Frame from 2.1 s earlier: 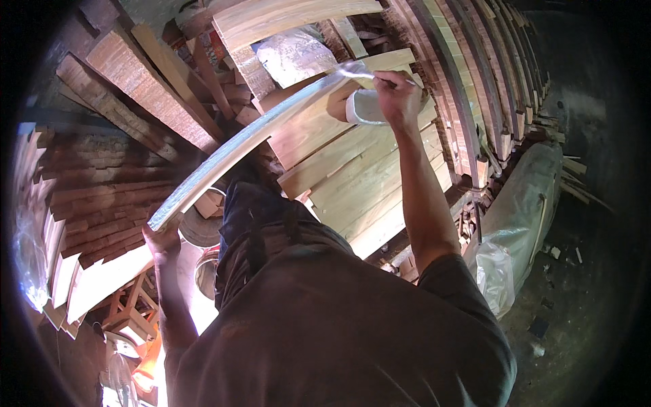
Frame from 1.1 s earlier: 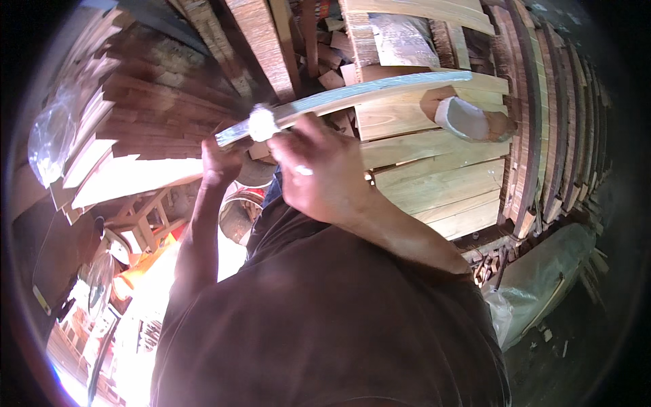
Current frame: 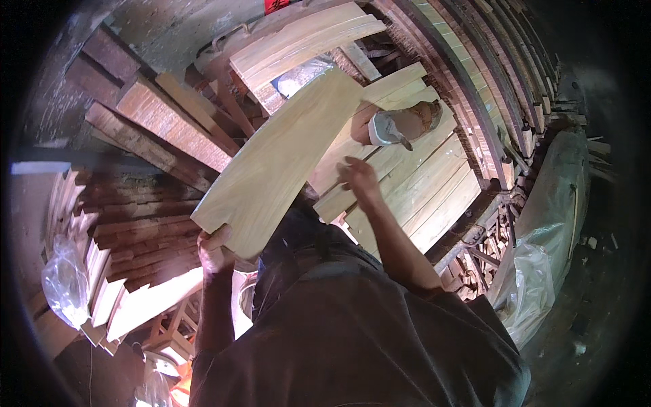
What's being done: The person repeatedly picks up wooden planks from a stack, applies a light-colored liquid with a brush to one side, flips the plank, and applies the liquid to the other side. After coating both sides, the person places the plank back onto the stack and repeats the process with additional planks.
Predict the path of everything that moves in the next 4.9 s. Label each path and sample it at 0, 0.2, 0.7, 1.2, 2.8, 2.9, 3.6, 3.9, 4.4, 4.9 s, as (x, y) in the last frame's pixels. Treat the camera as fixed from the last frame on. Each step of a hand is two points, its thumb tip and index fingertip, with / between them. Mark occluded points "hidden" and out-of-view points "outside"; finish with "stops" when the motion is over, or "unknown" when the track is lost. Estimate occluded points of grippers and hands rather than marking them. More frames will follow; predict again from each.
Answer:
cut-open plastic glue jug: (403, 124) (403, 124) (403, 124) (403, 124) (403, 115) (400, 111) (300, 39) (300, 39) (300, 39) (298, 46)
wide wooden plank: (280, 158) (305, 121) (328, 84) (327, 80) stops
medium wooden plank: (356, 137) (356, 137) (356, 137) (356, 137) (356, 137) (356, 137) (356, 137) (356, 137) (376, 133) (372, 138)
narrow wooden plank: (364, 102) (364, 102) (364, 102) (364, 102) (364, 102) (364, 102) (366, 97) (373, 102) (369, 111) (355, 120)
left hand: (226, 231)/(225, 211) (252, 176)/(251, 161) (277, 115)/(275, 106) (278, 121)/(270, 119) (293, 156)/(283, 144) (300, 155)/(291, 140) (320, 138)/(324, 117) (324, 141)/(330, 133) (329, 143)/(324, 127) (310, 25)/(324, 25)
right hand: (338, 166)/(339, 162) (327, 134)/(329, 130) (332, 110)/(333, 109) (334, 97)/(337, 97) (429, 101)/(432, 99) (428, 95)/(431, 92) (348, 104)/(361, 91) (349, 140)/(355, 141) (347, 139)/(357, 154) (354, 147)/(369, 151)

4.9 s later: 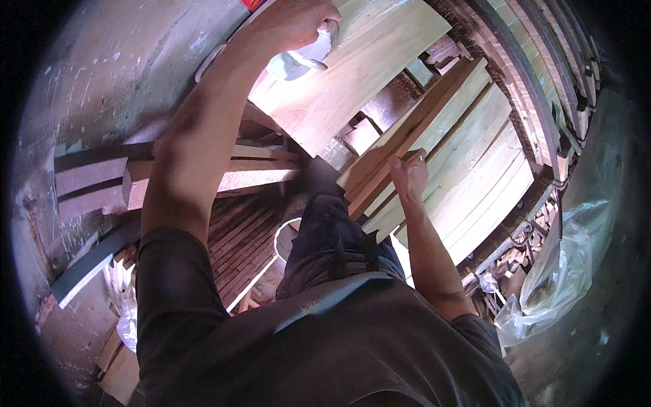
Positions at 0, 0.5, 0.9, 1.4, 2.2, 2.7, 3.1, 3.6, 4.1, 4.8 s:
glue brush: (308, 62) (308, 62) (308, 62) (304, 44) (320, 75) (441, 84) (508, 148) (499, 171) (489, 168) (345, 255)
cut-open plastic glue jug: (303, 53) (270, 56) (292, 55) (293, 63) stops
medium wooden plank: (417, 134) (415, 138) (414, 146) (414, 146) (414, 146) (406, 153) (417, 150) (387, 154) (388, 158) (374, 183)
left hand: (309, 26)/(328, 20) (258, 21)/(259, 11) (284, 19)/(289, 13) (282, 16)/(287, 7) (322, 192)/(312, 182) (363, 216)/(355, 194) (361, 220)/(350, 200) (315, 213)/(327, 211) (328, 214)/(331, 208) (322, 242)/(311, 233)
right hand: (398, 158)/(415, 158) (400, 157)/(423, 152) (332, 61)/(338, 40) (309, 53)/(310, 49) (332, 64)/(330, 70) (463, 96)/(449, 100) (520, 166)/(506, 159) (510, 183)/(502, 182) (501, 179)/(491, 181) (357, 241)/(352, 241)

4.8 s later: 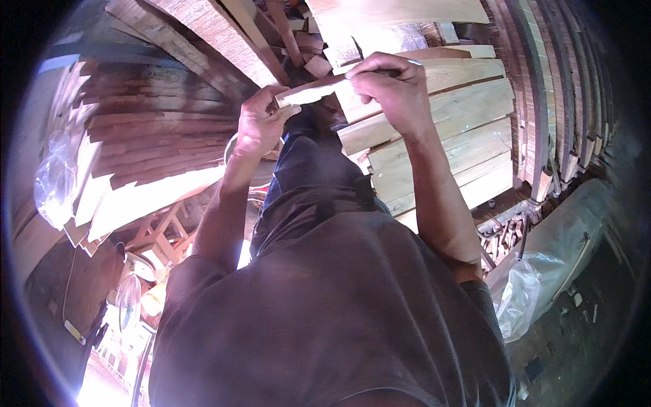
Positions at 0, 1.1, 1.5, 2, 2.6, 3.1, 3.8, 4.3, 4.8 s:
glue brush: (341, 77) (427, 73) (444, 78) (464, 82) (479, 80) (460, 81) (268, 132) (266, 124) (253, 131)
medium wooden plank: (381, 69) (340, 93) (345, 89) (353, 84) (358, 86) (364, 93) (362, 92) (348, 93) (348, 94)
left hand: (297, 109)/(290, 94) (246, 136)/(242, 120) (243, 133)/(238, 119) (232, 133)/(224, 119) (233, 136)/(225, 125) (245, 138)/(241, 124) (259, 135)/(254, 118) stops
right hand: (357, 78)/(351, 75) (446, 73)/(444, 80) (464, 83)/(462, 84) (478, 91)/(477, 92) (489, 88)/(492, 91) (470, 87)/(471, 92) (268, 134)/(285, 134) (292, 117)/(294, 125) (286, 122)/(292, 128)

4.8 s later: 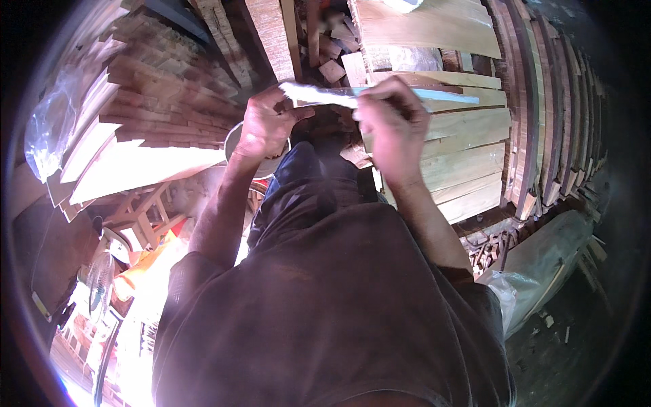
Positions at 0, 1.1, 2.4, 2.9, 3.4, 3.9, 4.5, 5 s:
glue brush: (328, 98) (478, 101) (420, 98) (392, 75) (456, 141) (451, 163) (441, 161) (436, 171)
medium wooden plank: (392, 95) (401, 99) (388, 90) (387, 85) (428, 67) (428, 58) (439, 61) (445, 61)
left hand: (309, 113)/(303, 95) (280, 123)/(275, 113) (281, 104)/(274, 88) (285, 99)/(285, 91) (333, 68)/(338, 68) (355, 59)/(358, 57) (381, 61)/(378, 53) (427, 70)/(435, 64)
right hand: (365, 98)/(370, 104) (486, 110)/(485, 113) (437, 105)/(439, 112) (427, 85)/(424, 89) (469, 158)/(467, 157) (464, 181)/(461, 180) (454, 181)/(451, 178) (447, 193)/(444, 189)

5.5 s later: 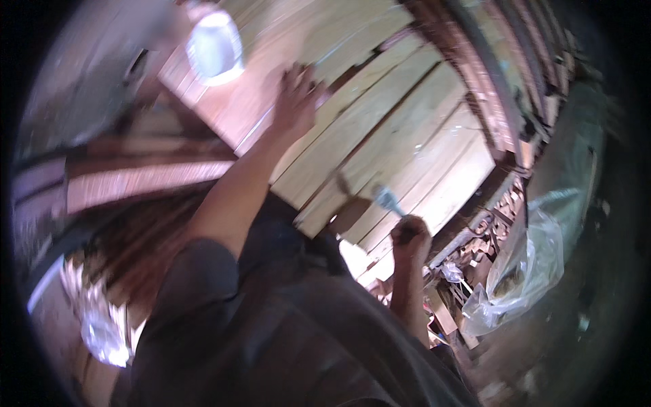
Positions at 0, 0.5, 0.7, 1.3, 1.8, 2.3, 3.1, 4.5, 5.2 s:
glue brush: (393, 205) (385, 188) (385, 187) (390, 193) (376, 131) (228, 32) (243, 58) (213, 177) (269, 88)
medium wooden plank: (320, 76) (316, 85) (315, 84) (308, 86) stops
narrow wooden plank: (336, 107) (336, 107) (336, 107) (331, 107) (302, 125) (229, 159) (211, 183) (188, 220) (185, 206)
left hand: (312, 102)/(323, 85) (259, 166)/(236, 155) (252, 152)/(246, 151) (273, 169)/(268, 164) (232, 211)/(230, 199) (205, 250)/(199, 238) (195, 259)/(186, 250) (180, 273)/(164, 263) (172, 267)/(159, 256)
right hand: (415, 219)/(408, 218) (414, 199)/(405, 199) (414, 196)/(405, 196) (415, 205)/(409, 206) (410, 139)/(409, 146) (225, 43)/(229, 38) (259, 45)/(255, 53) (231, 155)/(227, 152) (290, 73)/(286, 70)

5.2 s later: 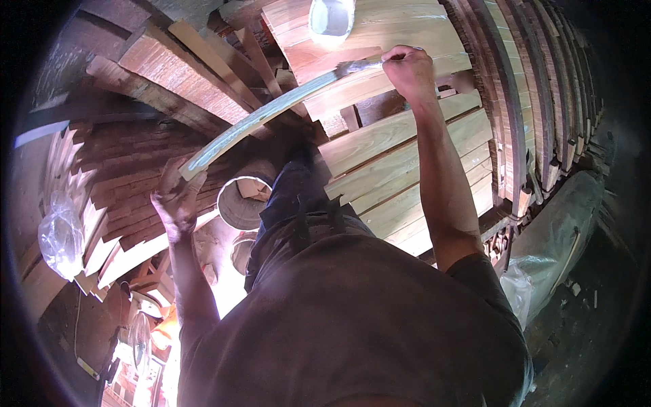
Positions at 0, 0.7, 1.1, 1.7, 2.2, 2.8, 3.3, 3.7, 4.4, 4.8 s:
glue brush: (366, 64) (405, 58) (398, 65) (194, 210) (240, 189) (320, 132) (288, 129) (253, 152) (399, 65) (377, 101)
narrow wooden plank: (277, 107) (282, 100) (284, 98) (271, 116) (283, 125) (283, 129) (282, 124) (282, 117) (283, 98) (279, 95)
left hand: (202, 173)/(194, 156) (196, 170)/(190, 152) (196, 170)/(187, 154) (204, 179)/(198, 170) (226, 186)/(215, 171) (227, 191)/(217, 176) (221, 190)/(209, 172) (205, 186)/(194, 170) (186, 173)/(179, 162) (181, 166)/(175, 154)
right hand: (389, 61)/(385, 58) (422, 62)/(421, 60) (408, 74)/(408, 72) (235, 216)/(218, 212) (281, 198)/(266, 197) (344, 148)/(338, 137) (309, 142)/(304, 131) (287, 154)/(278, 144) (411, 76)/(411, 72) (387, 115)/(384, 109)

